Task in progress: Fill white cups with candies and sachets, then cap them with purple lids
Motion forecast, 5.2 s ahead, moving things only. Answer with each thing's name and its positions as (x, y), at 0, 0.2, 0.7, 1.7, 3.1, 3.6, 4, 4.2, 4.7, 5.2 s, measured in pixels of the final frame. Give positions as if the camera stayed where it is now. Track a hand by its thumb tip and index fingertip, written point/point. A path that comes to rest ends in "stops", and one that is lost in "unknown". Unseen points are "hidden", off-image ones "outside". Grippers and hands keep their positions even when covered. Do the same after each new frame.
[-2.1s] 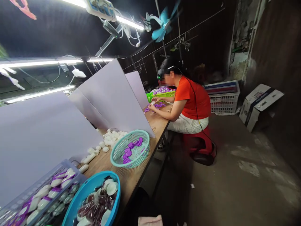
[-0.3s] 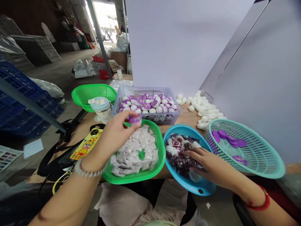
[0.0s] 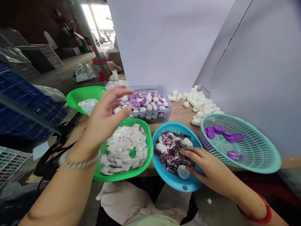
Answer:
white cup: hidden (195, 154) (183, 153) hidden (164, 149) (168, 154) (172, 156) (178, 159) (181, 166) (176, 181)
purple lid: hidden hidden hidden hidden hidden hidden (224, 141) (190, 165) (187, 166) (179, 175)
dark red wrapped candy: hidden hidden hidden hidden (170, 151) (171, 155) (173, 157) (179, 160) hidden hidden
left hand: (133, 106)/(133, 93) (157, 191)/(145, 153) (165, 183)/(156, 146) (122, 157)/(127, 157) (171, 145)/(168, 146) (176, 149)/(165, 147) (178, 150)/(173, 147) (183, 152)/(179, 149) (182, 169)/(184, 152) (180, 190)/(180, 167)
right hand: (187, 164)/(179, 153) (197, 152)/(192, 145) (184, 160)/(182, 148) (165, 159)/(165, 156) (170, 149)/(169, 153) (226, 143)/(228, 143) (222, 146)/(220, 141) (189, 176)/(195, 164) (188, 173)/(188, 164) (173, 195)/(180, 173)

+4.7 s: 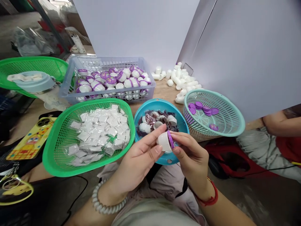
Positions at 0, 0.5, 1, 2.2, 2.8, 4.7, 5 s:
white cup: (164, 142) (158, 159) (153, 156) (141, 156) (132, 124) hidden hidden
purple lid: (171, 140) (162, 151) (152, 147) (141, 147) (128, 117) hidden hidden
left hand: (165, 144)/(167, 126) (162, 168)/(163, 142) (149, 153)/(150, 141) (142, 162)/(140, 146) (112, 150)/(119, 136) unknown
right hand: (172, 147)/(171, 138) (155, 174)/(163, 149) (153, 164)/(153, 140) (143, 163)/(145, 147) (123, 130)/(132, 119) (108, 88)/(108, 78) (129, 86)/(125, 73)

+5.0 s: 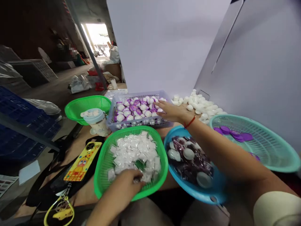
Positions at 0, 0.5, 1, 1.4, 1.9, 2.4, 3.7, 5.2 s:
white sachet: hidden (165, 165) (193, 176) (195, 169) (197, 160) (199, 162) hidden hidden
white cup: hidden hidden hidden hidden (190, 167) (193, 169) (206, 178) (206, 204)
dark red wrapped candy: hidden hidden hidden (192, 161) (196, 164) (203, 170) hidden hidden
purple lid: hidden hidden hidden hidden hidden hidden (251, 149) (204, 194)
left hand: (141, 181)/(144, 177) (166, 169)/(164, 160) (189, 174)/(192, 175) (186, 176)/(192, 184) (197, 161)/(193, 164) (204, 170)/(195, 165) (211, 184)/(207, 174) (213, 213)/(203, 190)
right hand: (158, 115)/(154, 105) (193, 161)/(186, 153) (194, 165)/(189, 162) (195, 168)/(187, 162) (190, 160)/(189, 161) (209, 173)/(211, 177) (236, 134)/(242, 137) (203, 223)/(197, 192)

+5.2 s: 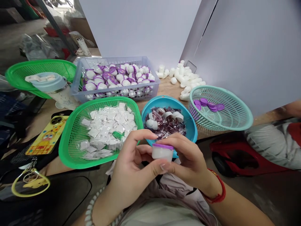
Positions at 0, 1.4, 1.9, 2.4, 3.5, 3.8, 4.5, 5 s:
white cup: hidden hidden hidden hidden (175, 125) (172, 130) (152, 145) (89, 143)
dark red wrapped candy: hidden hidden hidden hidden hidden (170, 126) (153, 144) hidden
right hand: (158, 169)/(157, 146) (133, 80)/(134, 71) (156, 128)/(150, 121) (160, 124)/(154, 117) (175, 128)/(169, 116) (171, 135)/(172, 121) (162, 155)/(160, 139) (129, 136)/(125, 135)

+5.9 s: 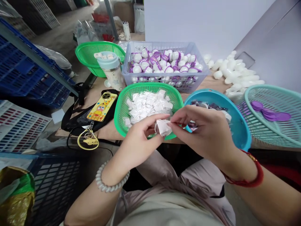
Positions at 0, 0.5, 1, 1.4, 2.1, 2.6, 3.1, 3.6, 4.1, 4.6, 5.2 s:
white cup: (160, 129) (183, 134) (204, 137) (215, 135) (211, 133) (221, 141) (233, 146) (233, 148) (240, 148) (210, 118) hidden
white sachet: (164, 127) (189, 131) (203, 135) (215, 133) hidden hidden hidden hidden hidden hidden hidden
purple lid: hidden hidden hidden (261, 112) (235, 138) (227, 137) (233, 135) (233, 138) (238, 138) (211, 108) hidden
left hand: (169, 134)/(173, 117) (190, 130)/(188, 121) (216, 133)/(207, 126) (228, 132)/(215, 125) (222, 134)/(216, 118) (229, 143)/(209, 129) (230, 144)/(227, 127) (225, 149)/(218, 127) (238, 154)/(227, 135) (196, 128)/(186, 108) (141, 118)/(140, 110)
right hand: (173, 121)/(174, 126) (200, 150)/(193, 139) (249, 119)/(241, 114) (256, 115)/(251, 113) (222, 151)/(231, 120) (210, 151)/(218, 123) (241, 159)/(228, 134) (244, 160)/(226, 134) (252, 159)/(245, 136) (215, 119)/(210, 101) (197, 98)/(193, 90)

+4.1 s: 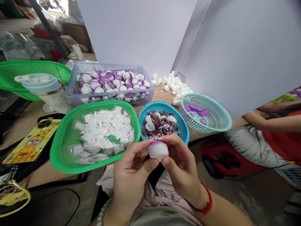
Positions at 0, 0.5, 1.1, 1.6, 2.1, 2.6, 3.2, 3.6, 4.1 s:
white cup: (159, 151) (135, 132) hidden hidden hidden hidden hidden hidden hidden
purple lid: (157, 143) (134, 124) hidden hidden hidden hidden hidden hidden hidden
white sachet: hidden hidden hidden hidden (121, 125) (145, 124) (167, 123) (170, 129) hidden
white cup: hidden hidden hidden hidden hidden hidden hidden (169, 131) (162, 124)
dark red wrapped candy: hidden hidden hidden hidden (167, 127) (172, 124) (175, 125) (174, 128) (163, 125)
left hand: (159, 156)/(152, 142) (131, 143)/(121, 126) (82, 145)/(85, 135) (100, 155)/(112, 144) (126, 128)/(119, 126) (156, 124)/(152, 126) (173, 129)/(175, 126) (172, 124)/(177, 125) (174, 121)/(167, 120)
right hand: (163, 158)/(159, 141) (137, 133)/(134, 118) (148, 110)/(144, 104) (160, 136)/(157, 133) (168, 128)/(165, 128) (175, 127)/(173, 127) (174, 126)/(175, 123) (171, 128)/(177, 130) (181, 126)/(176, 122)

